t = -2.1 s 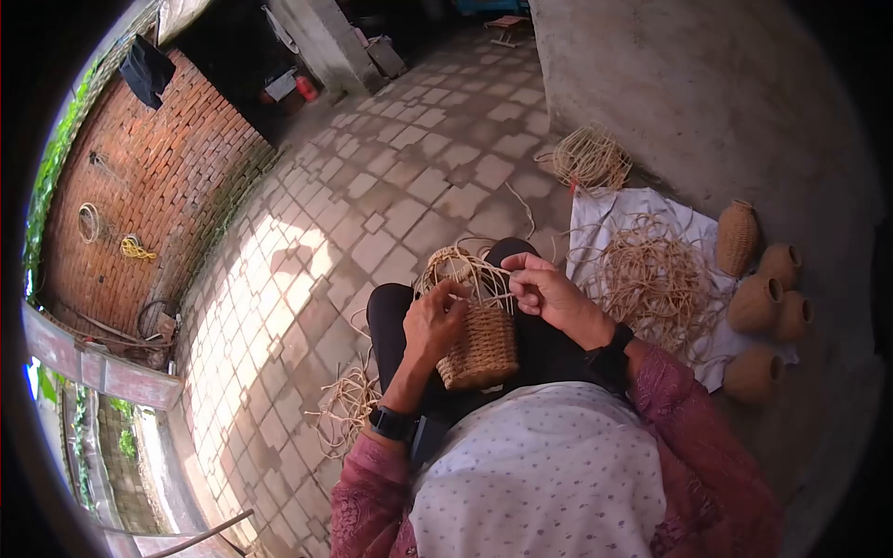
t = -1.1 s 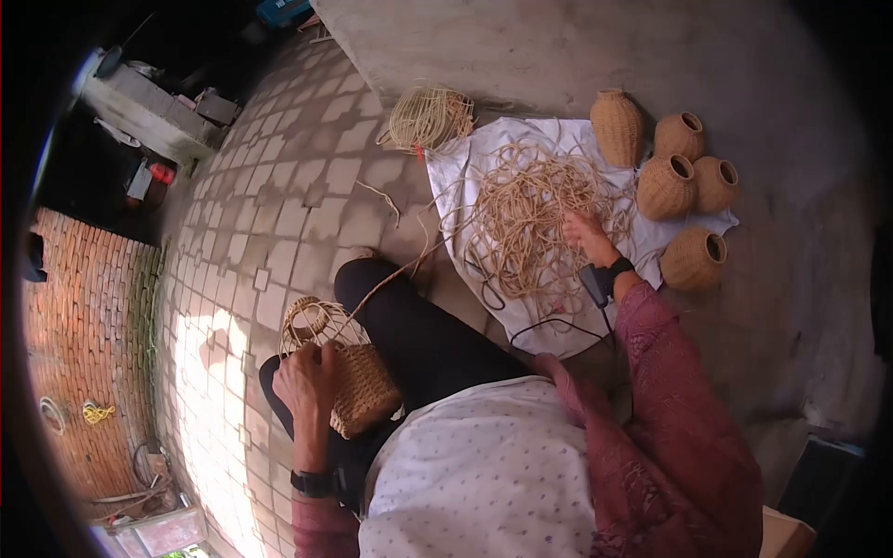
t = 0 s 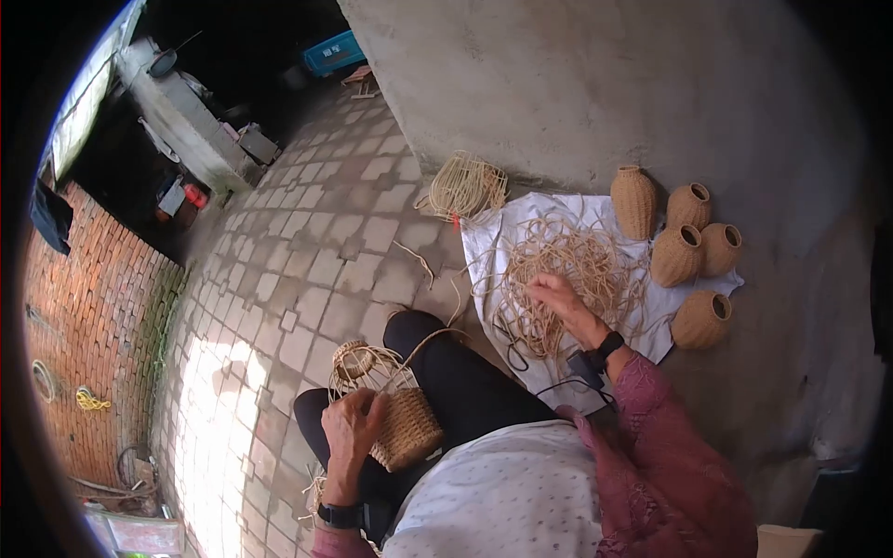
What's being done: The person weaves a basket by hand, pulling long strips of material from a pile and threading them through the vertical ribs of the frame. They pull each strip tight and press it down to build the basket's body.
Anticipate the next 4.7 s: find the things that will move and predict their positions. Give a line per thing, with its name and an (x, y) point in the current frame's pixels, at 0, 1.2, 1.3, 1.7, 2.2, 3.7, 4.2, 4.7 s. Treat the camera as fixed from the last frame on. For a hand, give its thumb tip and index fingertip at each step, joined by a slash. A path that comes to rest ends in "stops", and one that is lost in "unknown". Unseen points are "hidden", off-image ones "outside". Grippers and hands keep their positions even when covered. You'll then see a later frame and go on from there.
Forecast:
long straw strip: (522, 290) (347, 348) (340, 358) (255, 417) (370, 362) (356, 320) (417, 366) (399, 366)
left hand: (383, 398)/(372, 398) (179, 506)/(182, 505) (184, 497)/(192, 497) (250, 425)/(274, 418) (292, 429)/(309, 438) (353, 411)/(347, 401) (338, 404)/(315, 382) (385, 385)/(391, 355)
right hand: (528, 290)/(528, 296) (577, 176)/(578, 173) (599, 157)/(601, 152) (280, 430)/(268, 389) (493, 254)/(494, 256) (382, 338)/(383, 341) (438, 366)/(441, 361) (413, 372)/(410, 369)

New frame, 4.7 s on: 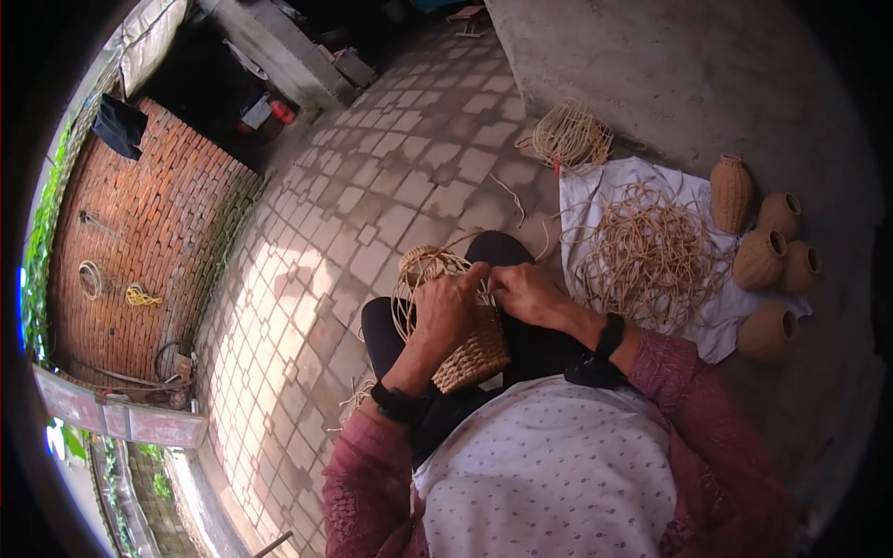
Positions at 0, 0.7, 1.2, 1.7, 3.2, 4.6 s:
long straw strip: (488, 283) (458, 285) (413, 304) (439, 312) (403, 332) (436, 311)
left hand: (469, 299)/(484, 269) (440, 305)/(445, 273) (420, 315)/(411, 284) (436, 325)/(433, 316) (389, 339)/(387, 337) (426, 323)/(429, 303)
right hand: (501, 293)/(498, 289) (471, 293)/(473, 288) (433, 315)/(421, 305) (445, 306)/(440, 303) (473, 279)/(464, 268) (456, 307)/(459, 303)

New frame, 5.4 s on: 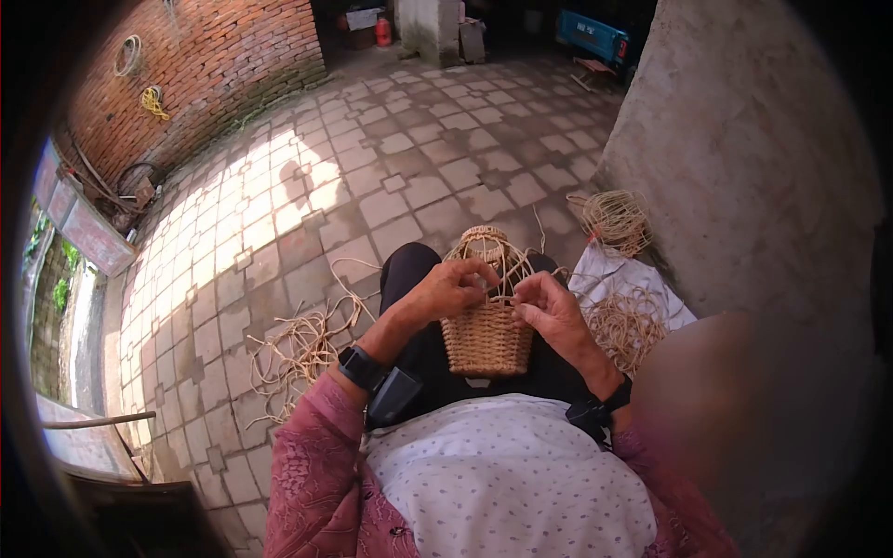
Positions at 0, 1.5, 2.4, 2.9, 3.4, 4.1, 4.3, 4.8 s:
left hand: (482, 295)/(493, 285) (478, 282)/(492, 269) (483, 294)/(498, 285) (495, 303)/(498, 296) (495, 304)/(497, 297) (490, 290)/(501, 286) (487, 292)/(500, 286) (486, 275)/(495, 271)
right hand: (519, 304)/(518, 294) (502, 310)/(506, 306) (509, 307)/(511, 298) (520, 302)/(523, 294) stops

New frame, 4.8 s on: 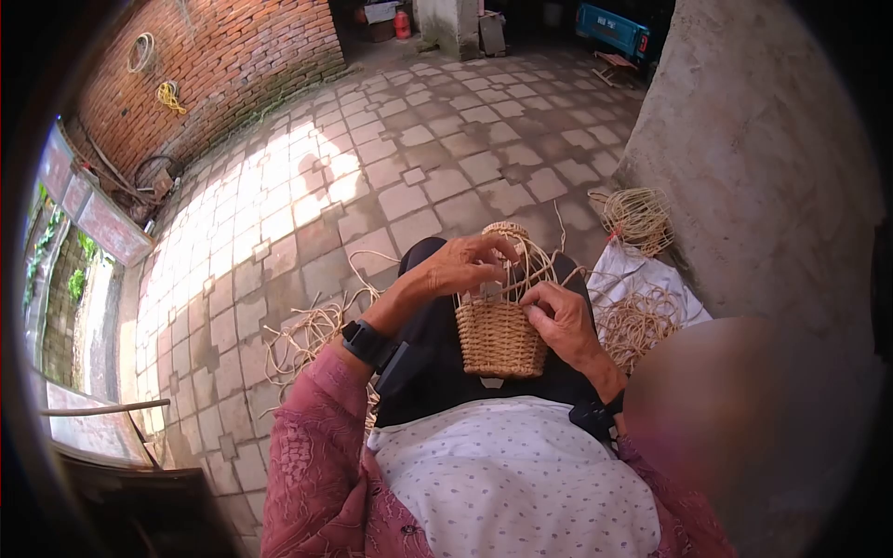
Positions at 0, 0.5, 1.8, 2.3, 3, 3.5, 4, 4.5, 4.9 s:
long straw strip: (516, 300) (507, 302) (488, 293) (493, 292) (497, 294) (487, 291) stops
left hand: (501, 275)/(511, 271) (485, 302)/(487, 295) (472, 295)/(480, 288) (478, 300)/(480, 294) (479, 293)/(489, 287) (472, 289)/(485, 279) (468, 295)/(484, 280) (475, 300)/(495, 286) (478, 301)/(500, 275)
right hand: (532, 309)/(530, 304) (531, 309)/(529, 305) (500, 298)/(504, 295) (506, 293)/(507, 288) (510, 295)/(512, 292) (500, 302)/(503, 296) (495, 300)/(500, 294) (508, 303)/(512, 301) (503, 310)/(508, 306)

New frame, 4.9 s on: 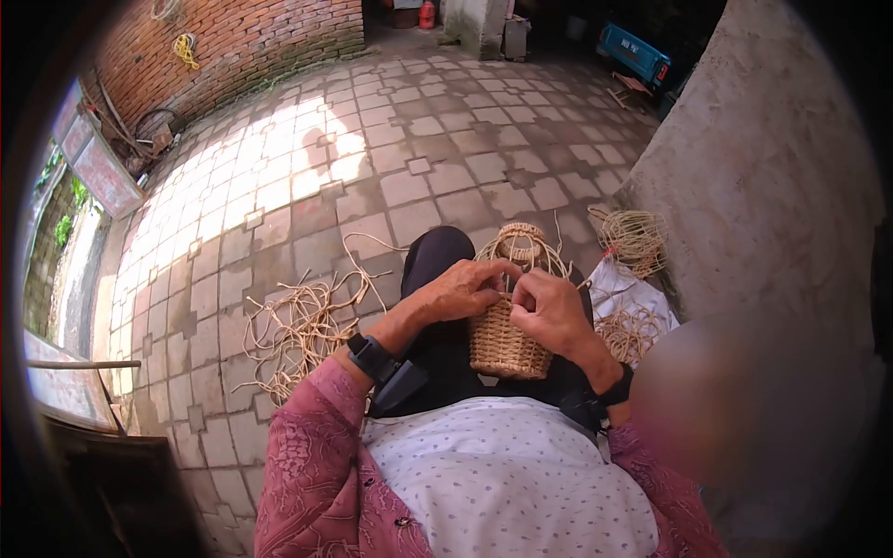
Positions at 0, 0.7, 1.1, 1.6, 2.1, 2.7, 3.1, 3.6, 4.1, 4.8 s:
long straw strip: (507, 294) (504, 292) (520, 293) (516, 295) (519, 301) (545, 301) (540, 300) (526, 294) (527, 292) (540, 298)
left hand: (493, 297)/(518, 274) (494, 295)/(510, 275) (500, 299)/(506, 290) (504, 301)/(510, 292) (504, 297)/(515, 290) (511, 300)/(512, 300) (510, 297)/(511, 299) (511, 299)/(514, 302) (518, 288)/(515, 302) (513, 299)/(509, 306)
right hand: (519, 309)/(524, 305) (515, 301)/(518, 294) (533, 282)/(534, 273) (531, 298)/(530, 292) (533, 307)/(534, 301) (574, 293)/(576, 290) (565, 296)/(565, 286) (546, 301)/(543, 295) (540, 305)/(543, 299) (563, 303)/(566, 302)

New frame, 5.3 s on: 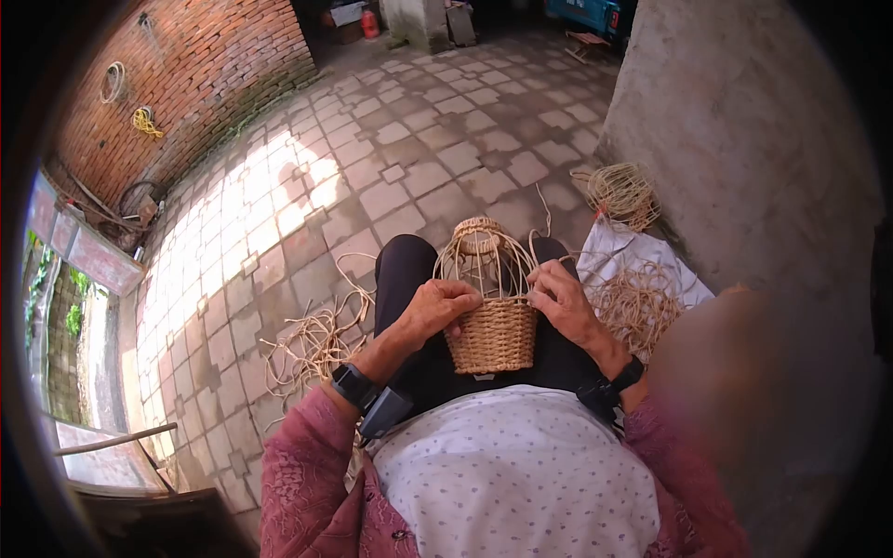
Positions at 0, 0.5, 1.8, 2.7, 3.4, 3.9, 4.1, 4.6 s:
long straw strip: (507, 297) (505, 296) (504, 307) (496, 305) (500, 302) (510, 302) (508, 301) (539, 291)
left hand: (477, 293)/(479, 305) (472, 298)/(483, 299) (476, 307)/(476, 316) (431, 296)/(443, 288) (451, 303)/(462, 298) (476, 293)/(472, 307) (469, 290)/(469, 303) (519, 304)/(540, 288)

